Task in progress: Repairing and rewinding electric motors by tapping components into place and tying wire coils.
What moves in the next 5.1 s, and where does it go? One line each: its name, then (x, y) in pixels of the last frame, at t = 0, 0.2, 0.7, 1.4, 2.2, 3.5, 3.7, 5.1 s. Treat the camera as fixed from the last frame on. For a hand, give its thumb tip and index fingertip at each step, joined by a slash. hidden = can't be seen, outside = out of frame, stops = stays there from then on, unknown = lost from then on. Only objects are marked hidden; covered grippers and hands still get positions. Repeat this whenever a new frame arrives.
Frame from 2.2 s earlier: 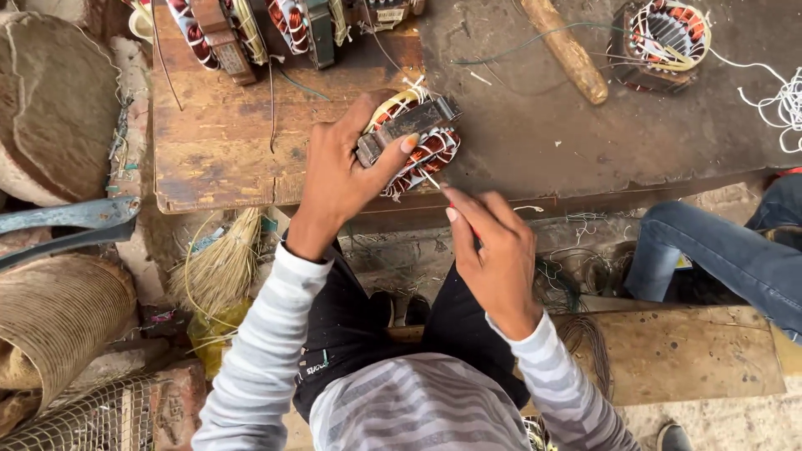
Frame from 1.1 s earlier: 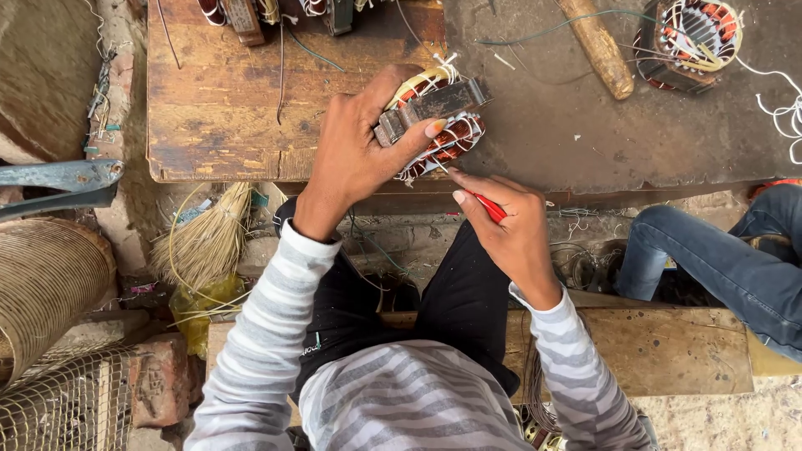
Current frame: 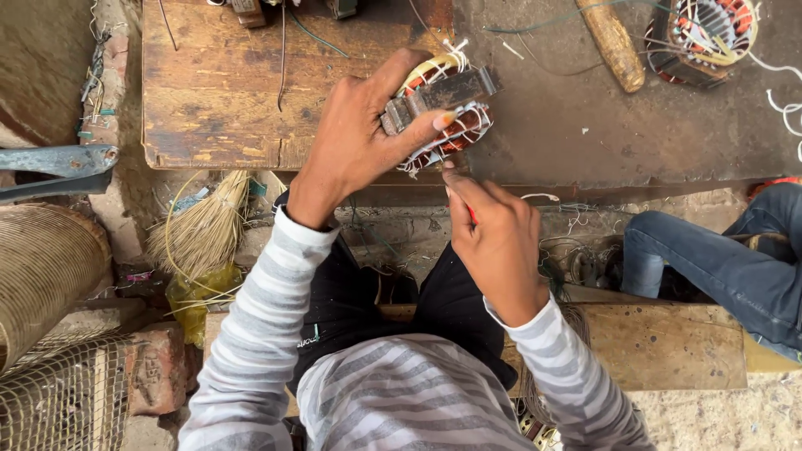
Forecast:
copper-wound motor stator: (439, 111) (440, 113) (448, 112) (446, 94) (441, 111) (439, 107) (435, 104) (443, 104)
red-handled screwdriver: (464, 200) (463, 203) (466, 190) (466, 166) (451, 182) (441, 183) (434, 181) (471, 220)
left hand: (450, 119)/(425, 66) (450, 120)/(431, 61) (454, 129)/(426, 76) (458, 68)/(443, 84) (448, 92)/(430, 100) (446, 103)/(411, 74) (446, 91)/(417, 85) (449, 86)/(418, 103)
right hand: (451, 192)/(446, 169) (452, 191)/(448, 168) (453, 178)/(450, 159) (448, 168)/(445, 151) (445, 191)/(443, 159) (433, 169)/(431, 153) (427, 172)/(428, 156) (457, 211)/(455, 181)

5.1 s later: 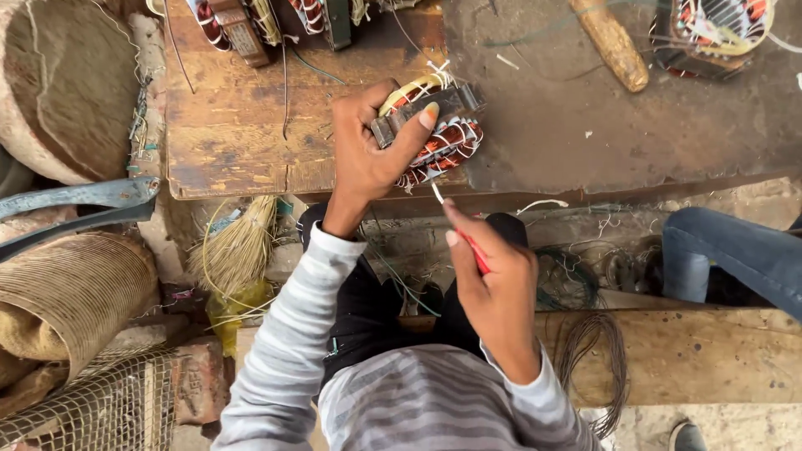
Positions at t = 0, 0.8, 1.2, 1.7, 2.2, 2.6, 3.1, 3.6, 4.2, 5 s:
copper-wound motor stator: (427, 128) (426, 129) (430, 125) (437, 130) (421, 133) (409, 140) (397, 121) (399, 128) (399, 137) (390, 136)
red-handled screwdriver: (465, 237) (451, 215) (429, 196) (473, 243) (470, 216) (448, 221) (413, 192) (418, 199) (444, 225) (438, 217)
left hand: (430, 112)/(405, 129) (428, 115)/(405, 128) (425, 114)/(401, 130) (434, 110)/(410, 111) (455, 123)/(440, 80) (433, 118)/(424, 86) (427, 99)/(421, 69) (417, 93)/(413, 65) (423, 119)/(418, 89) (412, 120)/(403, 84)
right hand: (450, 228)/(446, 199) (433, 207)/(430, 185) (421, 191)/(418, 171) (458, 242)/(456, 216) (452, 208)/(445, 180) (430, 214)/(423, 188) (408, 190)/(402, 172) (412, 191)/(405, 170) (431, 218)/(425, 188) (422, 211)/(414, 185)

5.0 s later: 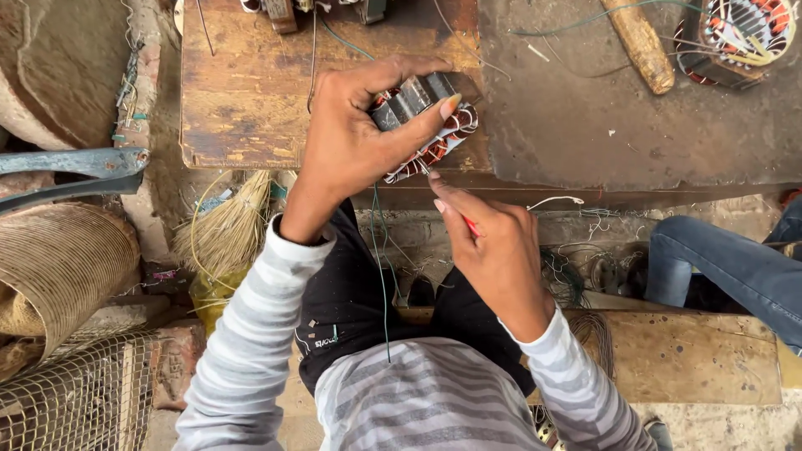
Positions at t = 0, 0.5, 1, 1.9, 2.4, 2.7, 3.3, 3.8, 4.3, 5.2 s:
copper-wound motor stator: (421, 123) (414, 110) (414, 119) (407, 127) (404, 135) (397, 138) (389, 141) (388, 137) (388, 130) (457, 135)
red-handled screwdriver: (457, 210) (433, 189) (431, 193) (423, 200) (422, 212) (449, 227) (437, 228) (409, 213) (412, 205) (540, 72)
left hand: (447, 107)/(440, 69) (440, 86)/(434, 48) (426, 97)/(422, 70) (417, 117)/(412, 83) (402, 117)/(401, 89) (398, 143)/(397, 96) (398, 133)/(375, 127) (398, 126)/(366, 135) (389, 108)/(369, 128) (432, 139)/(424, 124)
right hand: (441, 204)/(435, 176) (421, 171)/(414, 155) (421, 195)/(416, 162) (416, 193)/(409, 171) (412, 207)/(406, 177) (428, 221)/(425, 193) (416, 222)/(411, 197) (402, 209)/(396, 188) (406, 216)/(396, 190) (566, 70)/(540, 58)

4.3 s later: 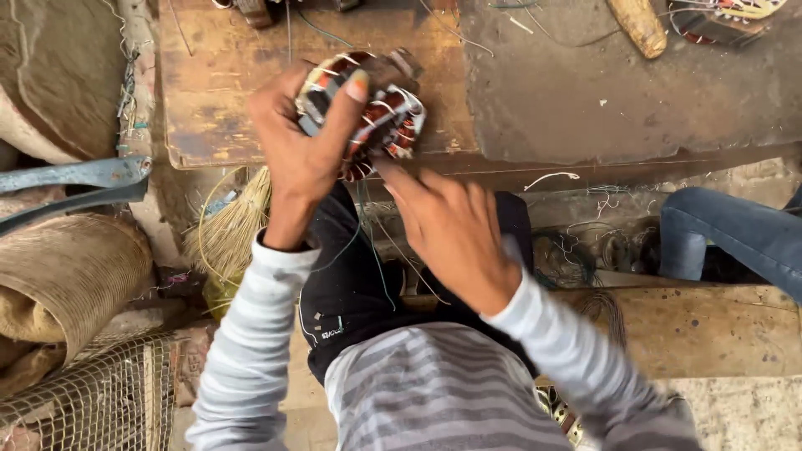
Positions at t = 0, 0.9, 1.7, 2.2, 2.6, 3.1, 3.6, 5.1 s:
copper-wound motor stator: (362, 110) (428, 109) (423, 95) (422, 95) (426, 96) (418, 93) stops
red-handled screwdriver: (393, 185) (513, 39) (469, 184) (461, 188) (453, 190) (430, 167) (443, 154) (429, 173)
left hand: (359, 87)/(345, 111) (399, 113)/(397, 101) (421, 88)/(395, 83) (424, 92)/(394, 82) (429, 96)/(384, 91) (416, 92)/(379, 86) (421, 65)/(395, 87) (420, 71)/(397, 93)
right hand: (389, 196)/(377, 171) (538, 33)/(513, 25) (453, 177)/(449, 147) (444, 179)/(438, 152) (445, 182)/(436, 153) (424, 160)/(416, 139) (425, 165)/(418, 153) (422, 166)/(414, 144)

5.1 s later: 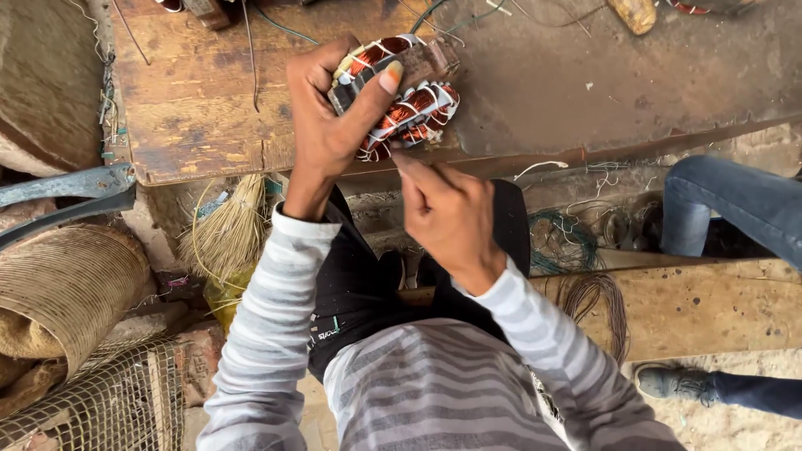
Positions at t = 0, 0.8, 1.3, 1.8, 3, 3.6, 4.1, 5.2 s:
copper-wound motor stator: (395, 94) (413, 95) (401, 78) (391, 77) (382, 72) (381, 92) (378, 95) (380, 103)
red-handled screwdriver: (412, 178) (473, 210) (446, 166) (425, 174) (400, 150) (449, 197) (432, 187) (425, 201)
left hand: (393, 75)/(373, 98) (463, 88)/(420, 27) (434, 55)/(412, 8) (430, 50)/(391, 55) (413, 54)/(378, 60) (398, 71)/(372, 80) (396, 70)/(360, 86) (392, 79)/(360, 94)
right hand: (404, 171)/(395, 149) (460, 217)/(456, 187) (424, 158)/(419, 129) (420, 163)/(408, 140) (396, 140)/(387, 125) (428, 187)/(424, 157) (413, 177)/(407, 151) (411, 196)/(403, 172)

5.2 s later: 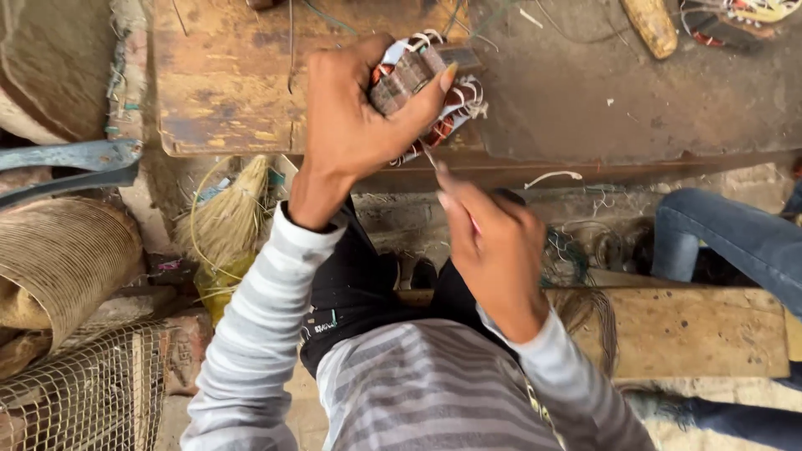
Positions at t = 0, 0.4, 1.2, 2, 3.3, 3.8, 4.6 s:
copper-wound motor stator: (425, 94) (420, 95) (410, 91) (404, 99) (397, 80) (416, 72) (407, 88)
red-handled screwdriver: (459, 198) (465, 189) (436, 156) (463, 189) (414, 160) (439, 159) (442, 189)
left hand: (442, 70)/(404, 82) (428, 77)/(398, 79) (426, 81)/(394, 88) (397, 67)/(376, 97) (403, 50)/(379, 88) (405, 48)/(381, 76) (399, 53)/(373, 85)
right hand: (445, 192)/(439, 167) (444, 179)/(440, 152) (422, 168)/(413, 163) (439, 175)/(436, 145) (412, 158)/(404, 139) (426, 166)/(423, 145) (421, 177)/(415, 148)

